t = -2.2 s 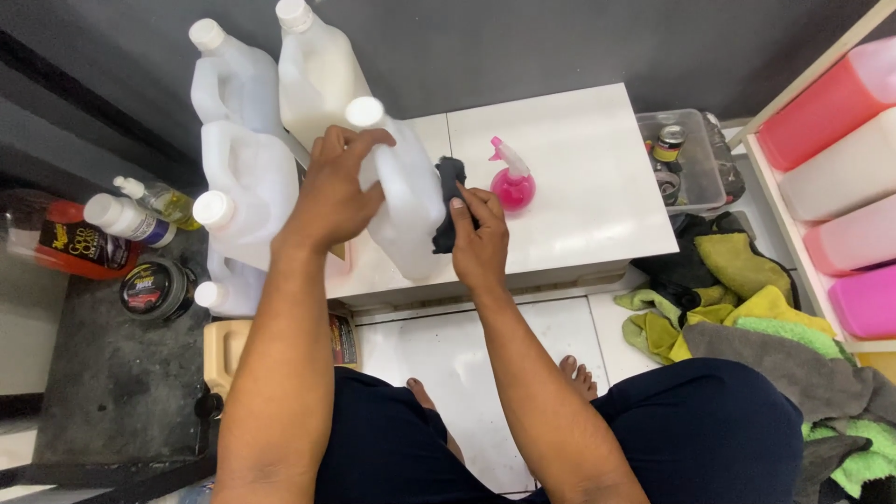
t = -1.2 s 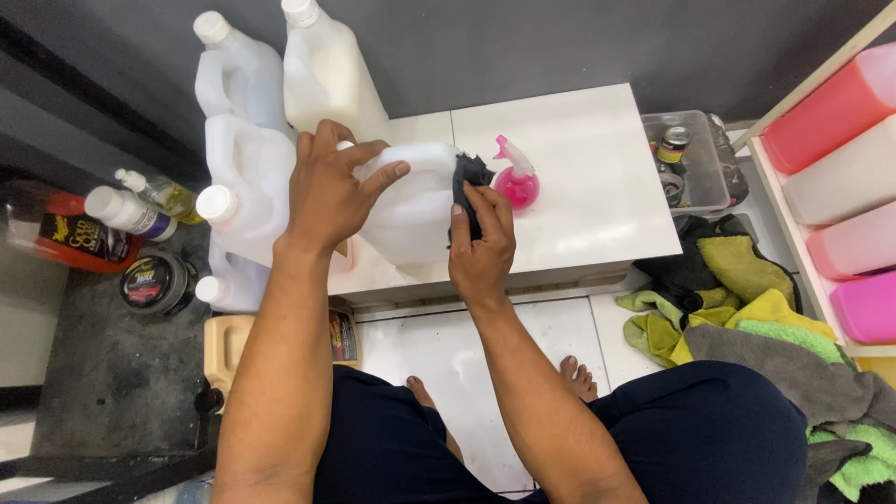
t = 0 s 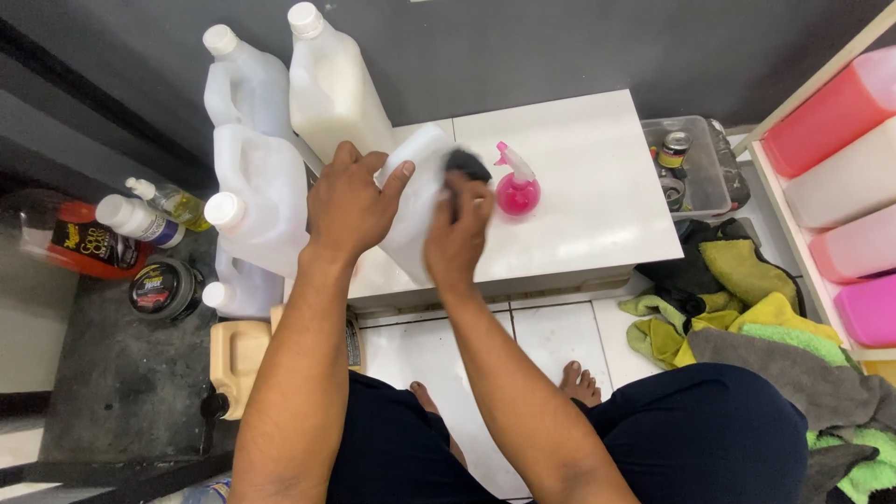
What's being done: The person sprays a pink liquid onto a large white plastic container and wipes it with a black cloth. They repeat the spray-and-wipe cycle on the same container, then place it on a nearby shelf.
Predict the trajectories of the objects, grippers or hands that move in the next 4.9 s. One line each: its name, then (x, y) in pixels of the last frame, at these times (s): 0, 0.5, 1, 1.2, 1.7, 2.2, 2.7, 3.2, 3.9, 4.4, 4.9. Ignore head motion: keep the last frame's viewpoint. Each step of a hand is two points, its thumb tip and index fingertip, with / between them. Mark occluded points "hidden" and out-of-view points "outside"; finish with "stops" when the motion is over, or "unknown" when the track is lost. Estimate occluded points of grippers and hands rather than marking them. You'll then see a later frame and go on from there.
translucent white plastic jug: (416, 200) (424, 188) (423, 188) (421, 184) (416, 183) (418, 179) (421, 175) (416, 184) (423, 179) (421, 175) (427, 181)
black cloth: (466, 171) (435, 188) (467, 180) (444, 217) (455, 174) (448, 197) (432, 228) (459, 186) (444, 257) (457, 247) (468, 240)
left hand: (402, 162)/(386, 164) (398, 168)/(379, 168) (397, 165)/(377, 167) (396, 167)/(375, 168) (396, 160)/(375, 160) (394, 159)/(373, 163) (394, 162)/(374, 162) (402, 198)/(405, 160) (442, 169)/(422, 154) stops
right hand: (443, 199)/(447, 181) (418, 219)/(413, 201) (460, 191)/(471, 177) (440, 232)/(445, 218) (450, 193)/(456, 174) (440, 206)/(454, 186) (430, 229)/(439, 217) (462, 194)/(465, 177) (454, 252)/(463, 247) (464, 244)/(477, 237) (473, 241)/(475, 232)

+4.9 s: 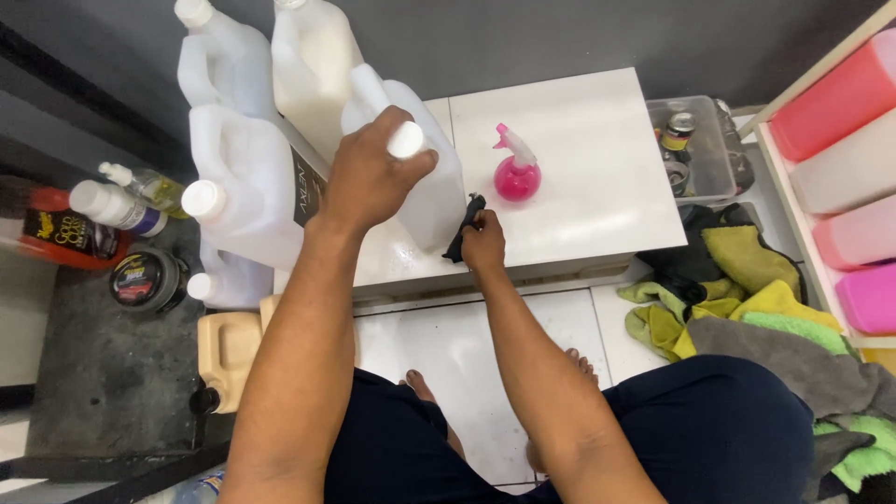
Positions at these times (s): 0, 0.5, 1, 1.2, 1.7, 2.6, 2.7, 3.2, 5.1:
translucent white plastic jug: (423, 168) (406, 158) (399, 160) (391, 165) (425, 182) outside outside outside outside
black cloth: (465, 227) (474, 192) (461, 215) (482, 230) stops
left hand: (435, 150)/(414, 137) (383, 178)/(361, 119) (379, 151)/(349, 126) (367, 161)/(345, 122) (400, 156)/(390, 111) outside outside outside outside
right hand: (470, 228)/(473, 218) (478, 215)/(474, 202) (454, 224)/(459, 216) (472, 158)/(484, 136) (467, 161)/(471, 120) outside outside unknown

